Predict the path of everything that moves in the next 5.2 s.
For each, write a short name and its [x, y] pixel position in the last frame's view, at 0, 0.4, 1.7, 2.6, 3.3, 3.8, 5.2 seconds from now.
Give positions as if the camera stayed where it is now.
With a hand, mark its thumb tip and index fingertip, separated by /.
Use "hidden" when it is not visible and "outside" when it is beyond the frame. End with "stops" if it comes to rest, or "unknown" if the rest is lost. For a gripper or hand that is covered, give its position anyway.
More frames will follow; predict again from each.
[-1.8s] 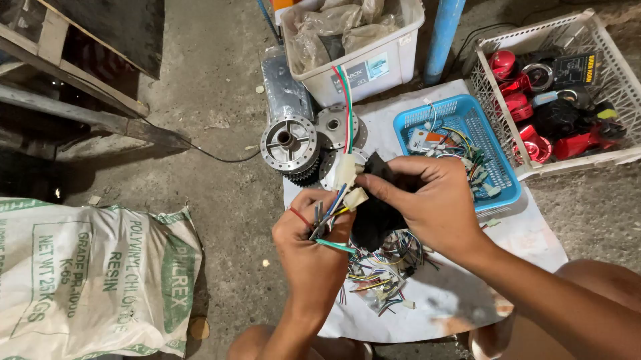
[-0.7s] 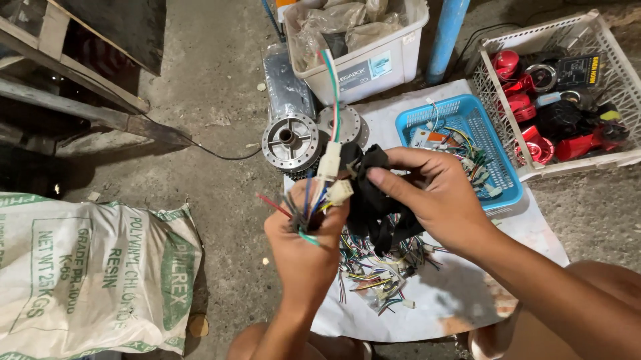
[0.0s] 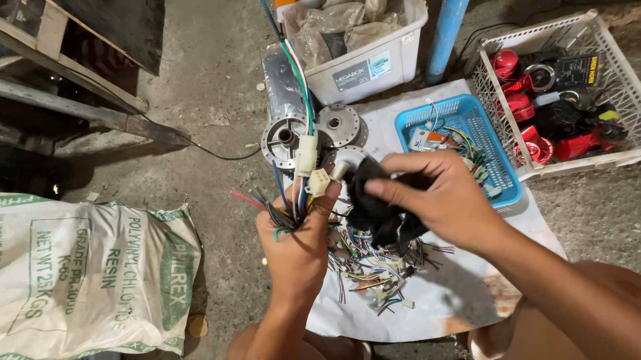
bundle of colored wires with white connectors: [297, 195] [304, 205] [308, 207] [304, 204] [318, 203] [334, 204] [421, 142]
black cloth: [381, 205] [375, 208] [385, 201] [380, 203] [375, 208] [440, 178] [509, 247]
left hand: [333, 190]/[333, 178] [327, 206]/[338, 178] [328, 210]/[334, 179] [321, 206]/[330, 189] [342, 208]/[344, 211] [361, 210]/[362, 207] [446, 138]/[443, 139]
right hand: [373, 191]/[368, 190] [368, 191]/[358, 185] [376, 195]/[368, 174] [372, 188]/[366, 172] [393, 168]/[380, 161] [482, 135]/[468, 127] [520, 222]/[513, 218]

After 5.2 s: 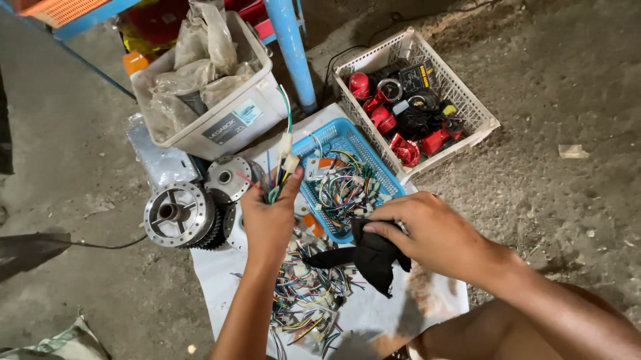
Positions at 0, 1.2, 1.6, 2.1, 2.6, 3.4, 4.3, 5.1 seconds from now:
bundle of colored wires with white connectors: [277, 182] [195, 249] [145, 307] [143, 322] [145, 318] [192, 314] [165, 323] [168, 323]
black cloth: [376, 255] [290, 242] [229, 259] [227, 284] [249, 245] [249, 286] [247, 277] [225, 290]
left hand: [296, 173]/[298, 172] [202, 240]/[223, 258] [168, 294]/[189, 301] [175, 305]/[185, 314] [168, 307]/[188, 303] [229, 303]/[227, 298] [212, 303]/[204, 282] [190, 313]/[182, 281]
right hand: [376, 230]/[372, 226] [296, 199]/[292, 189] [233, 220]/[221, 218] [218, 256]/[212, 263] [245, 201]/[234, 197] [232, 288]/[211, 277] [225, 268]/[218, 263] [222, 291]/[180, 286]

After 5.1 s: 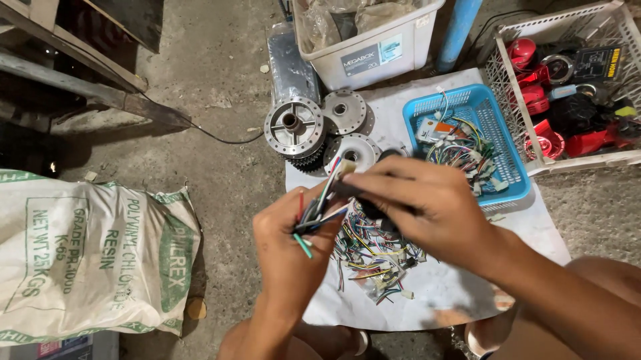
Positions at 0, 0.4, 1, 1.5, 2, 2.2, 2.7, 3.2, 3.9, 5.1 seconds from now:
bundle of colored wires with white connectors: [320, 208] [323, 213] [305, 204] [316, 213] [306, 214] [323, 225] [307, 223] [312, 224] [306, 221] [306, 221]
black cloth: [379, 200] [387, 206] [400, 202] [398, 203] [400, 178] [396, 189] [389, 180] [393, 208] [384, 219] [383, 214]
left hand: [337, 208]/[344, 177] [350, 209]/[353, 202] [325, 201]/[337, 180] [313, 225]/[334, 184] [301, 232]/[325, 185] [327, 234]/[344, 201] [307, 235]/[333, 193] [309, 243]/[334, 199] [306, 236]/[329, 194] [310, 235]/[330, 194]
right hand: [370, 202]/[346, 179] [382, 186]/[361, 164] [387, 185]/[380, 164] [376, 191]/[369, 175] [375, 207]/[364, 193] [391, 217]/[360, 205] [368, 228]/[354, 207] [364, 237]/[358, 210] [361, 228]/[356, 210] [354, 243]/[345, 199]

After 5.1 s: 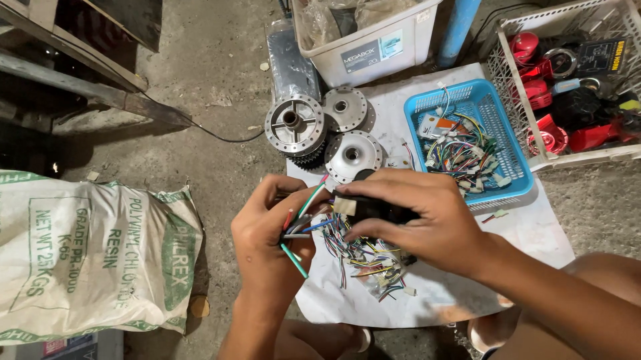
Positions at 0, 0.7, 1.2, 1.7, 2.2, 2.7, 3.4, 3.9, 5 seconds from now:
bundle of colored wires with white connectors: [303, 216] [297, 214] [299, 218] [299, 217] [292, 200] [322, 209] [326, 211] [312, 206] [305, 203]
black cloth: [381, 208] [390, 195] [389, 210] [386, 210] [391, 192] [392, 209] [383, 211] [385, 201] [380, 215]
left hand: [307, 230]/[327, 188] [301, 215]/[320, 188] [312, 219]/[326, 185] [326, 207]/[330, 193] [319, 184]/[323, 174] [354, 203]/[359, 223] [352, 207]/[359, 218] [337, 194]/[349, 197] [345, 198]/[343, 199]
right hand: [351, 237]/[342, 193] [383, 167]/[377, 158] [376, 184]/[369, 170] [355, 221]/[341, 193] [386, 160]/[374, 136] [390, 188]/[364, 166] [371, 194]/[363, 171] [374, 170]/[363, 151] [373, 194]/[361, 177]

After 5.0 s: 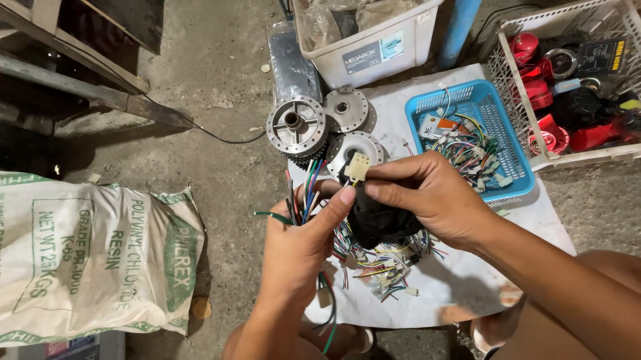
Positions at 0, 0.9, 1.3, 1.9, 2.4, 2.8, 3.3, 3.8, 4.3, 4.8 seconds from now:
bundle of colored wires with white connectors: [306, 203] [333, 216] [308, 205] [297, 210] [175, 211] [261, 196] [316, 211] [223, 204] [272, 186] [399, 169]
black cloth: [381, 215] [382, 223] [382, 218] [373, 233] [388, 244] [366, 220] [372, 234] [363, 245] [375, 228] [434, 253]
left hand: [345, 198]/[343, 199] [349, 224]/[352, 207] [344, 199]/[343, 189] [333, 193]/[341, 186] [169, 175]/[193, 162] [286, 171]/[299, 169] [348, 197]/[354, 185] [241, 176]/[263, 176] [297, 175]/[300, 169] [415, 182]/[402, 185]
right hand: [373, 194]/[361, 177] [369, 200]/[364, 192] [365, 219]/[351, 202] [349, 221]/[337, 220] [361, 244]/[359, 244] [358, 204]/[339, 183] [357, 214]/[336, 201] [355, 249]/[340, 237] [372, 222]/[347, 192] [460, 268]/[443, 251]

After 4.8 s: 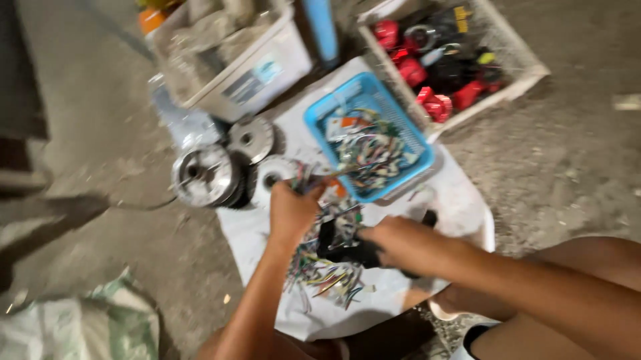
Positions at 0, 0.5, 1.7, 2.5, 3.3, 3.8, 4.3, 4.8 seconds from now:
bundle of colored wires with white connectors: [303, 182] [321, 138] [24, 356] [159, 256] [231, 246] [223, 246] [219, 251] [226, 255]
black cloth: [361, 250] [378, 236] [262, 279] [270, 222] [275, 203] [282, 194] [276, 237] [286, 169]
left hand: [322, 189]/[313, 195] [341, 129]/[336, 139] outside/[45, 309] [186, 237]/[189, 223] [261, 236]/[261, 208] [247, 239]/[246, 223] [228, 247]/[229, 217] [227, 273]/[231, 217]
right hand: [386, 256]/[368, 245] [384, 249]/[368, 246] [244, 277]/[231, 271] [247, 192]/[240, 180] [250, 157]/[242, 164] [267, 145]/[254, 141] [256, 213]/[247, 214] [282, 97]/[287, 126]

